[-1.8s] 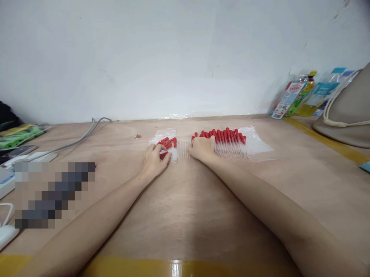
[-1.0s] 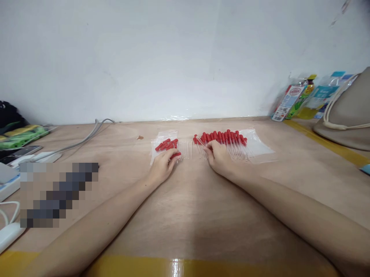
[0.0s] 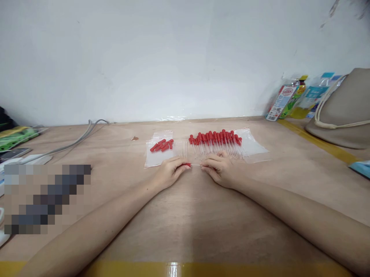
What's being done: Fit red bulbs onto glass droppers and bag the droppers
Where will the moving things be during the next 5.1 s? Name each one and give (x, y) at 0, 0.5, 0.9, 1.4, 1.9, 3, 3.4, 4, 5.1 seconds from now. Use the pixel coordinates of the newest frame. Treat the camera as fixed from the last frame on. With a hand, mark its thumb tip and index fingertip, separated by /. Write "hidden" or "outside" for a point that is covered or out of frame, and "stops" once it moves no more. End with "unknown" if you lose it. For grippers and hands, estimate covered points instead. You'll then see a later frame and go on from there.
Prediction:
red rubber bulb: (187, 165) (186, 168) (185, 167) (185, 162) (196, 137) hidden hidden hidden hidden
clear glass dropper tube: (198, 165) (197, 167) (195, 167) (196, 168) (197, 146) hidden hidden hidden hidden
red rubber bulb: hidden hidden hidden hidden hidden (164, 145) (166, 150) (185, 160) (189, 165)
clear glass dropper tube: hidden hidden hidden hidden hidden (187, 145) (202, 158) (199, 161) (197, 165)
left hand: (189, 167)/(192, 165) (190, 170)/(191, 169) (190, 169)/(190, 168) (187, 165)/(186, 157) (166, 151)/(165, 147) (166, 152)/(171, 147) (168, 152)/(171, 148) (189, 162)/(188, 159) (192, 168)/(194, 166)
right hand: (204, 167)/(201, 168) (202, 167)/(201, 169) (199, 165)/(201, 171) (198, 167)/(201, 172) (197, 141)/(200, 146) (188, 146)/(191, 148) (204, 163)/(203, 162) (203, 163)/(200, 162) (203, 166)/(197, 166)

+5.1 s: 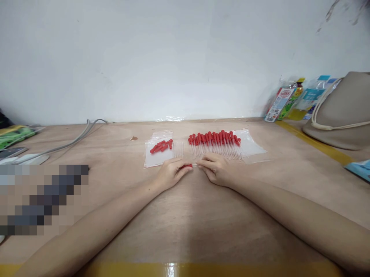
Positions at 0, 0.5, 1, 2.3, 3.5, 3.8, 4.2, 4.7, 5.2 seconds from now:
red rubber bulb: (188, 165) (189, 166) (197, 134) hidden hidden hidden hidden hidden hidden
clear glass dropper tube: (197, 165) (195, 166) (202, 143) hidden hidden hidden hidden hidden hidden
red rubber bulb: hidden hidden hidden (161, 147) (185, 164) (187, 162) (189, 162) (190, 165) (190, 167)
clear glass dropper tube: hidden hidden hidden (182, 150) (200, 160) (199, 159) (198, 161) (197, 163) (197, 166)
left hand: (191, 168)/(193, 166) (191, 168)/(194, 165) (179, 158)/(173, 144) (163, 151)/(163, 151) (186, 166)/(186, 166) (188, 163)/(192, 160) (191, 165)/(194, 161) (192, 169)/(195, 165) (192, 170)/(195, 165)
right hand: (202, 166)/(196, 166) (196, 167)/(193, 166) (204, 142)/(203, 145) (182, 147)/(186, 150) (212, 164)/(200, 161) (212, 163)/(199, 160) (209, 165)/(196, 162) (209, 166)/(196, 164) (206, 167)/(196, 164)

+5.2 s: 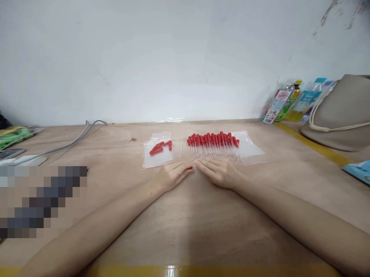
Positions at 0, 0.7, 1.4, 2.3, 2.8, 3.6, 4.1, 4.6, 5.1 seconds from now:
red rubber bulb: (189, 168) (189, 166) (184, 164) (186, 142) hidden hidden hidden hidden hidden
red rubber bulb: hidden hidden hidden hidden hidden (171, 147) (181, 164) (186, 167) (189, 162)
clear glass dropper tube: hidden hidden hidden hidden (180, 151) (204, 153) (202, 159) (200, 160) (199, 161)
left hand: (191, 171)/(194, 166) (191, 170)/(193, 165) (189, 168)/(188, 155) (180, 161)/(176, 156) (164, 151)/(164, 150) (169, 146)/(171, 147) (178, 163)/(177, 164) (188, 169)/(189, 163) (188, 165)/(192, 163)
right hand: (205, 169)/(194, 165) (206, 168)/(197, 165) (197, 165)/(195, 162) (185, 144)/(187, 147) (182, 150)/(184, 152) (208, 161)/(203, 156) (207, 162)/(203, 161) (207, 164)/(201, 161) (204, 167)/(197, 162)

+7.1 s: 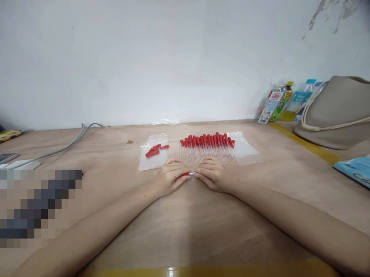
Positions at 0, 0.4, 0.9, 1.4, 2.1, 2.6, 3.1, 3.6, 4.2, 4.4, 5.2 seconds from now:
red rubber bulb: (186, 174) (185, 173) (184, 171) (183, 167) (183, 142) hidden hidden hidden hidden hidden hidden
red rubber bulb: (164, 147) (164, 147) (164, 147) (164, 147) (164, 147) (164, 147) (164, 147) (165, 147) (179, 166) (180, 167) (182, 171)
clear glass dropper tube: hidden hidden hidden hidden hidden (178, 152) (190, 153) (200, 161) (199, 165) (198, 166) (193, 171)
left hand: (189, 177)/(191, 174) (189, 175)/(191, 172) (189, 175)/(189, 171) (184, 170)/(184, 162) (180, 172)/(175, 173) (180, 172)/(178, 170) (171, 158)/(168, 160) (167, 146)/(168, 147) (184, 170)/(180, 168) (182, 168)/(182, 163) (185, 172)/(186, 172)
right hand: (197, 175)/(196, 176) (195, 173)/(197, 176) (195, 172)/(198, 176) (195, 170)/(198, 173) (182, 146)/(186, 150) (180, 151)/(183, 153) (192, 154)/(193, 156) (208, 167)/(201, 163) (205, 168)/(200, 165) (203, 169)/(199, 166) (198, 174)/(191, 171)

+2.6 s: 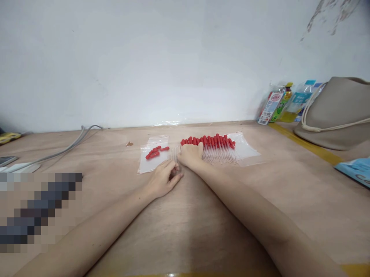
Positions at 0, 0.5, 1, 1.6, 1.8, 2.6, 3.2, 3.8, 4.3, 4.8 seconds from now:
red rubber bulb: (164, 149) (164, 149) (166, 149) (179, 168) (181, 169) (183, 173) (185, 177) (183, 177) (195, 149) (188, 143)
clear glass dropper tube: (179, 154) (191, 154) (200, 163) (200, 167) (199, 168) (194, 174) (194, 176) (193, 177) (203, 158) (191, 151)
left hand: (180, 174)/(178, 172) (171, 160)/(169, 162) (167, 148)/(169, 149) (184, 172)/(181, 170) (183, 170)/(183, 165) (186, 175)/(187, 175) (187, 179)/(189, 180) (189, 179)/(189, 178) (182, 172)/(179, 170) (182, 174)/(180, 176)
right hand: (181, 153)/(183, 155) (193, 156)/(194, 158) (209, 169)/(202, 165) (206, 170)/(201, 167) (204, 171)/(199, 168) (199, 176)/(192, 173) (200, 175)/(194, 176) (195, 176)/(195, 180) (202, 160)/(201, 163) (186, 146)/(191, 151)

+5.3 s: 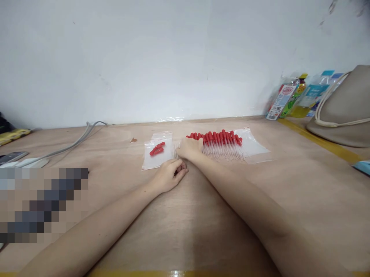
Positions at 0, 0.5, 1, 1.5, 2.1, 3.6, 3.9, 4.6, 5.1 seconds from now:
red rubber bulb: (157, 152) (157, 152) (167, 148) (189, 166) (191, 169) (189, 172) (189, 168) (188, 136) (187, 139)
clear glass dropper tube: (177, 152) (186, 142) (206, 159) (202, 165) (200, 170) (199, 171) (198, 168) (191, 149) (190, 151)
left hand: (186, 170)/(185, 173) (157, 149)/(153, 147) (168, 152)/(170, 144) (192, 169)/(193, 167) (192, 172)/(196, 171) (196, 175)/(198, 172) (193, 172)/(196, 168) (188, 170)/(187, 169) (185, 164)/(182, 165)
right hand: (179, 148)/(183, 148) (187, 144)/(189, 146) (213, 164)/(208, 159) (209, 168)/(206, 168) (206, 171)/(203, 172) (203, 172)/(198, 174) (201, 170)/(197, 171) (190, 139)/(193, 145) (185, 141)/(191, 144)

